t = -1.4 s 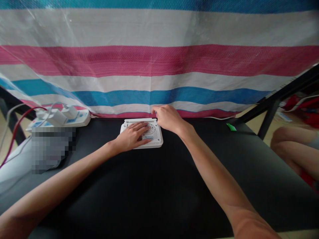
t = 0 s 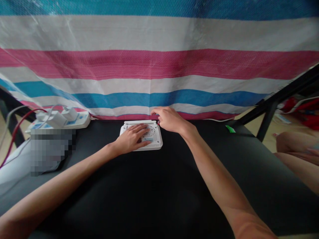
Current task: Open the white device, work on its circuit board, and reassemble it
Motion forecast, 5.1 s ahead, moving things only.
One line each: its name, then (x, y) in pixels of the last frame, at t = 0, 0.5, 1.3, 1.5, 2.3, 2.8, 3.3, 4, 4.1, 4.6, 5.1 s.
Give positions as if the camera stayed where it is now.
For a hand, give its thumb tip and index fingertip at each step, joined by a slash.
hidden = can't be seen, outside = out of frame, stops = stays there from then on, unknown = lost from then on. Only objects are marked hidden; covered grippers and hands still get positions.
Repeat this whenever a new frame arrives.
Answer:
purple-handled screwdriver: (158, 119) (159, 119) (158, 119) (157, 119) (155, 118) (157, 116) (159, 111) (154, 132) (154, 136) (153, 135) (156, 128)
right hand: (160, 118)/(150, 115) (160, 116)/(150, 113) (159, 114)/(154, 116) (160, 117)/(150, 113) (154, 119)/(148, 117) (152, 119)/(153, 123) (155, 112)/(155, 117) (150, 135)/(153, 138) (148, 140)/(152, 142) (148, 139)/(150, 142) (154, 133)/(158, 137)

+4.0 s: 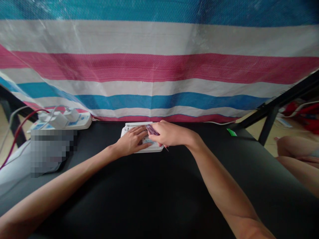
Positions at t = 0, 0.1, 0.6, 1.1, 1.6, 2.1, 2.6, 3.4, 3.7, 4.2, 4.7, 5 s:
purple-handled screwdriver: (156, 135) (155, 139) (155, 138) (158, 131) (162, 131) (160, 137) (161, 137) (160, 137) (161, 139) (160, 137) (161, 136) (160, 139)
right hand: (151, 137)/(154, 140) (150, 142)/(153, 145) (150, 142)/(152, 144) (156, 135)/(160, 139) (158, 137)/(158, 141) (159, 132)/(161, 139) (158, 126)/(158, 130) (163, 126)/(163, 131) (168, 122)/(165, 133) (152, 129)/(164, 135) (162, 122)/(162, 130) (164, 124)/(162, 136)

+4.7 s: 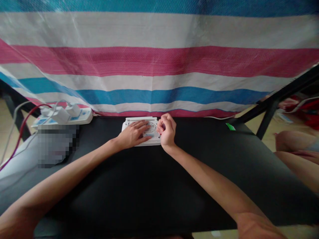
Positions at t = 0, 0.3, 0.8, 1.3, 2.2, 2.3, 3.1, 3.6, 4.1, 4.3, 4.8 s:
right hand: (161, 117)/(162, 125) (163, 119)/(161, 131) (156, 124)/(157, 125) (154, 121)/(159, 130) (155, 119)/(160, 123) (156, 119)/(161, 121) (164, 113)/(160, 123) (157, 121)/(161, 128) (158, 120)/(162, 120) (157, 120)/(163, 120) (157, 119)/(163, 124)

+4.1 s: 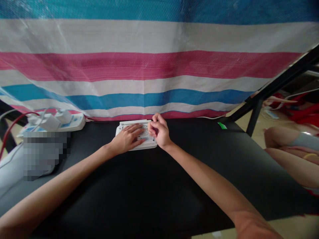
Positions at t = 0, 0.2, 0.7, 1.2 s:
right hand: (151, 122)/(156, 122) (150, 122)/(156, 122) (150, 121)/(157, 126) (151, 119)/(152, 132)

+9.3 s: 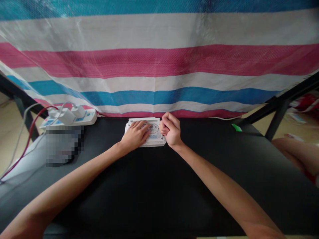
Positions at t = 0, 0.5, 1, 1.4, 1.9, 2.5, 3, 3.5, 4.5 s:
right hand: (163, 117)/(166, 123) (163, 120)/(167, 123) (161, 116)/(164, 129) (162, 117)/(163, 122) (162, 114)/(164, 126) (163, 118)/(166, 126) (163, 126)/(165, 132) (165, 126)/(159, 126) (164, 126)/(157, 126)

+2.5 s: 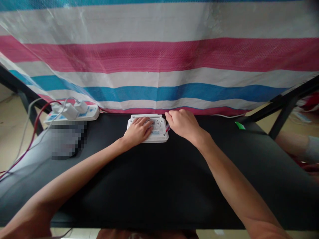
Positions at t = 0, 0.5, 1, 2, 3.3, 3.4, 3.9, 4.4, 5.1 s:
right hand: (165, 114)/(168, 122) (165, 122)/(167, 128) (167, 122)/(162, 122) (166, 122)/(160, 122) (166, 121)/(158, 119) (164, 120)/(159, 120) (166, 125)/(157, 123) (164, 123)/(160, 124) (162, 127)/(164, 133)

